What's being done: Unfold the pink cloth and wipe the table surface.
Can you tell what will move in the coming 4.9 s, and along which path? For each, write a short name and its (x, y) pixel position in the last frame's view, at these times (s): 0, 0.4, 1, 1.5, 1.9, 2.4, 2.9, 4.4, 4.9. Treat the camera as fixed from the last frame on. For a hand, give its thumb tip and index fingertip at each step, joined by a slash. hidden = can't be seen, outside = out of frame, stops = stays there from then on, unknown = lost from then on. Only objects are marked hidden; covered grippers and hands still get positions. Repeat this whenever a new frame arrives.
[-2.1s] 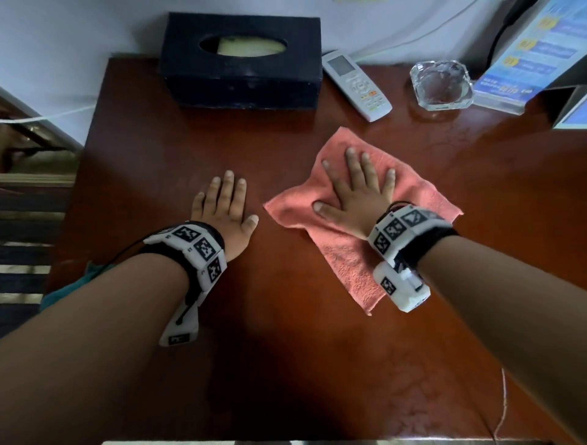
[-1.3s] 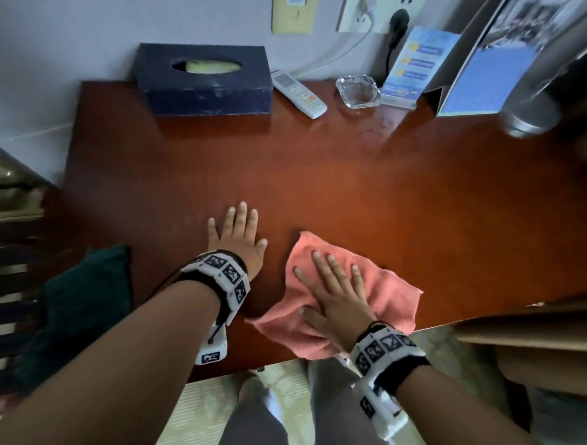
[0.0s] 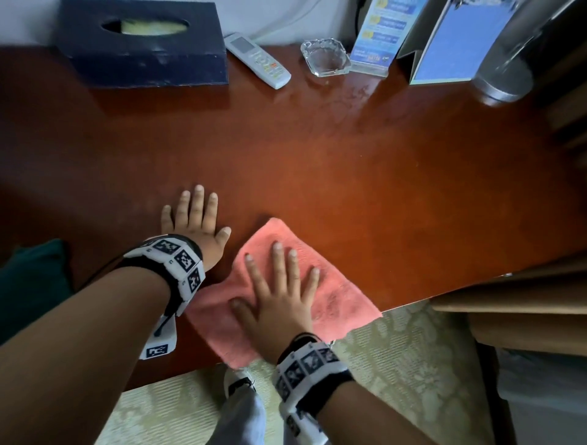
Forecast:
pink cloth: (278, 295) (262, 300) (351, 265) (326, 251) (310, 187) (309, 172) (295, 146) (316, 164) (340, 130)
left hand: (227, 224)/(211, 192) (226, 225)/(211, 191) (235, 181)/(227, 155) (250, 159)/(233, 132) stops
right hand: (229, 297)/(244, 253) (218, 304)/(215, 266) (308, 262)/(334, 221) (280, 251)/(292, 200) (266, 173)/(273, 138) (271, 186)/(269, 150) (258, 132)/(256, 103) (288, 191)/(272, 156) (303, 121)/(309, 92)

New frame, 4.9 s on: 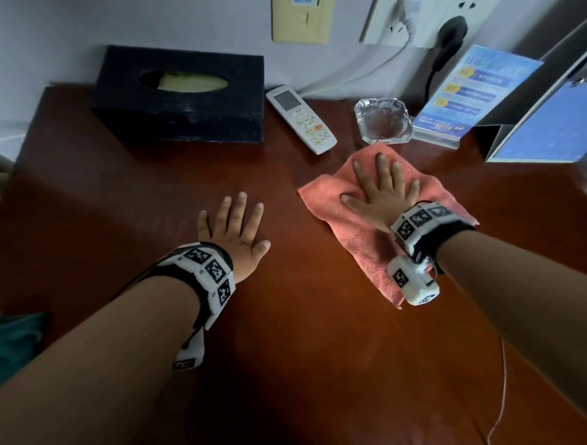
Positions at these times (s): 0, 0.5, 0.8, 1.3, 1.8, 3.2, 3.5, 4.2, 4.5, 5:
pink cloth: (383, 213) (325, 327) (310, 345) (312, 355) (263, 383) (167, 243) (280, 214) (248, 442) outside (393, 433)
left hand: (267, 237)/(256, 203) (267, 237)/(259, 201) (276, 244)/(271, 207) (282, 380)/(289, 324) (204, 362)/(209, 308) (172, 341)/(160, 290) (173, 341)/(160, 288) (174, 342)/(164, 285) (201, 319)/(195, 269) (312, 272)/(302, 225)
right hand: (340, 196)/(354, 161) (278, 357)/(271, 299) (264, 363)/(262, 305) (307, 371)/(333, 321) (224, 411)/(213, 358) (106, 285)/(88, 255) (236, 224)/(241, 187) outside/(180, 420) outside/(306, 396) outside/(334, 381)

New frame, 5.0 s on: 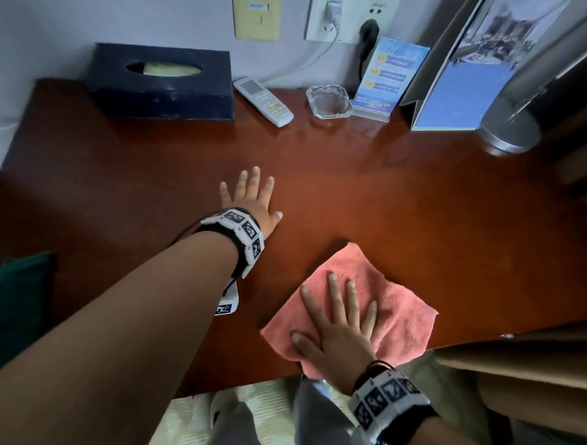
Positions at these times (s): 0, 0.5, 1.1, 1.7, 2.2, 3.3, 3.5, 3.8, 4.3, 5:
pink cloth: (350, 312) (382, 281) (373, 204) (384, 161) (335, 174) (378, 183) (379, 180) (365, 251) (399, 195) (370, 302)
left hand: (281, 210)/(270, 176) (296, 206)/(284, 178) (295, 205)/(284, 177) (296, 208)/(285, 177) (294, 209)/(279, 187) (296, 205)/(284, 179) (296, 206)/(284, 179) (297, 205)/(285, 179) (298, 204)/(285, 177) (311, 212)/(299, 182)
right hand: (291, 333)/(304, 286) (325, 272)/(335, 238) (327, 187)/(333, 162) (352, 151)/(360, 128) (293, 188)/(282, 164) (343, 201)/(341, 166) (338, 194)/(343, 162) (328, 298)/(315, 248) (361, 202)/(364, 170) (324, 340)/(316, 294)

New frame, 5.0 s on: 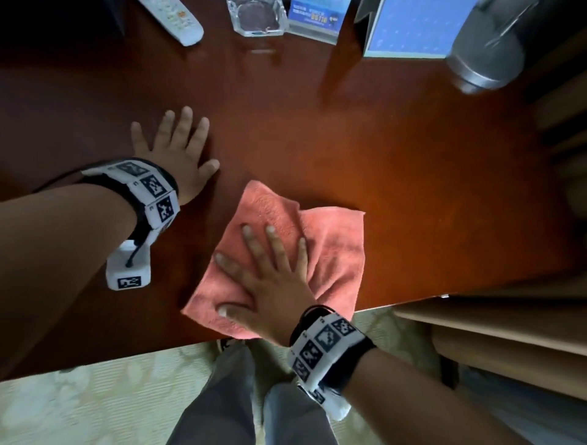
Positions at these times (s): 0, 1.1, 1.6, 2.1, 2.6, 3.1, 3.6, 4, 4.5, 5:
pink cloth: (283, 264) (345, 254) (358, 245) (361, 202) (343, 119) (349, 125) (364, 100) (372, 164) (372, 225) (395, 157)
left hand: (218, 157)/(204, 119) (234, 170)/(220, 136) (244, 113)/(238, 87) (276, 122)/(262, 90) (274, 124)/(261, 91) (274, 126)/(261, 91) (273, 127)/(259, 90) (273, 127)/(260, 92) (275, 122)/(262, 91) (322, 126)/(308, 96)
right hand: (221, 307)/(218, 255) (291, 264)/(303, 221) (305, 249)/(322, 203) (303, 194)/(317, 154) (287, 96)/(310, 67) (303, 111)/(314, 79) (315, 83)/(329, 54) (322, 183)/(324, 134) (329, 253)/(323, 205) (342, 142)/(349, 108)

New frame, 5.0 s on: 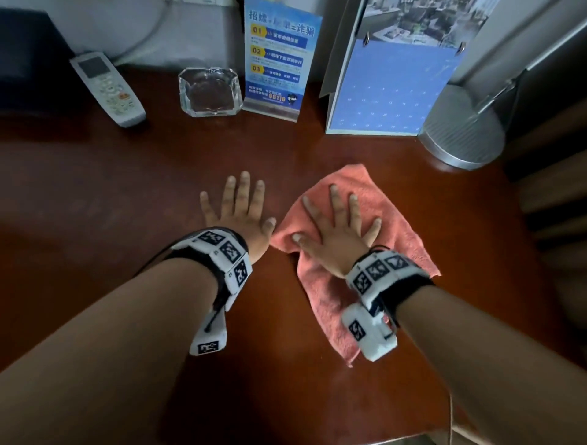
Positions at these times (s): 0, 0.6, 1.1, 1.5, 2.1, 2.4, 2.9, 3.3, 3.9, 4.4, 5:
pink cloth: (352, 253) (355, 242) (437, 358) (315, 387) (425, 368) (401, 352) (338, 371) (425, 376) (385, 264) (390, 238) (333, 232)
left hand: (271, 214)/(259, 180) (272, 214)/(259, 180) (273, 211)/(260, 180) (272, 216)/(259, 181) (273, 212)/(260, 180) (274, 212)/(259, 179) (273, 212)/(259, 179) (300, 191)/(288, 159) (327, 199)/(313, 168) (325, 200)/(315, 168) (261, 177)/(260, 186)
right hand: (292, 233)/(304, 194) (290, 230)/(310, 183) (375, 354)/(400, 307) (231, 430)/(256, 357) (360, 361)/(388, 318) (323, 350)/(351, 290) outside/(262, 363) (373, 413)/(369, 342) (336, 250)/(340, 201) (351, 238)/(344, 204) (279, 231)/(277, 201)

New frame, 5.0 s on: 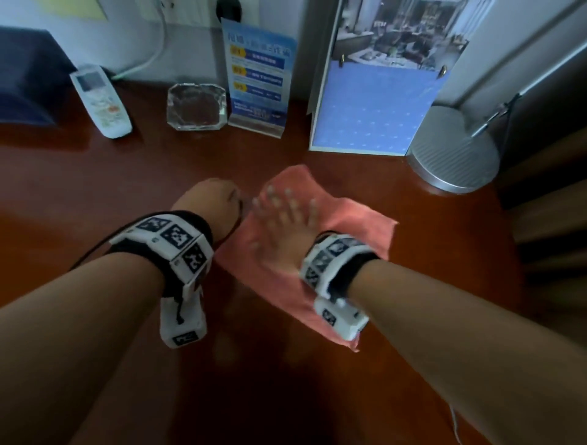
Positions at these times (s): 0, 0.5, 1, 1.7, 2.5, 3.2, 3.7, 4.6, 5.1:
pink cloth: (308, 250) (358, 227) (378, 244) (417, 285) (381, 271) (427, 295) (479, 294) (444, 248) (455, 246)
left hand: (234, 192)/(236, 200) (275, 232)/(258, 199) (288, 267)/(263, 195) (292, 271)/(267, 190) (319, 273)/(319, 195) (344, 280)/(321, 200) (352, 279)/(323, 202) stops
right hand: (251, 245)/(256, 215) (326, 203)/(339, 170) (327, 229)/(334, 185) (374, 293)/(388, 231) (335, 292)/(337, 233) (376, 296)/(402, 243) (436, 267)/(479, 239) (392, 235)/(423, 202) (420, 239)/(434, 203)

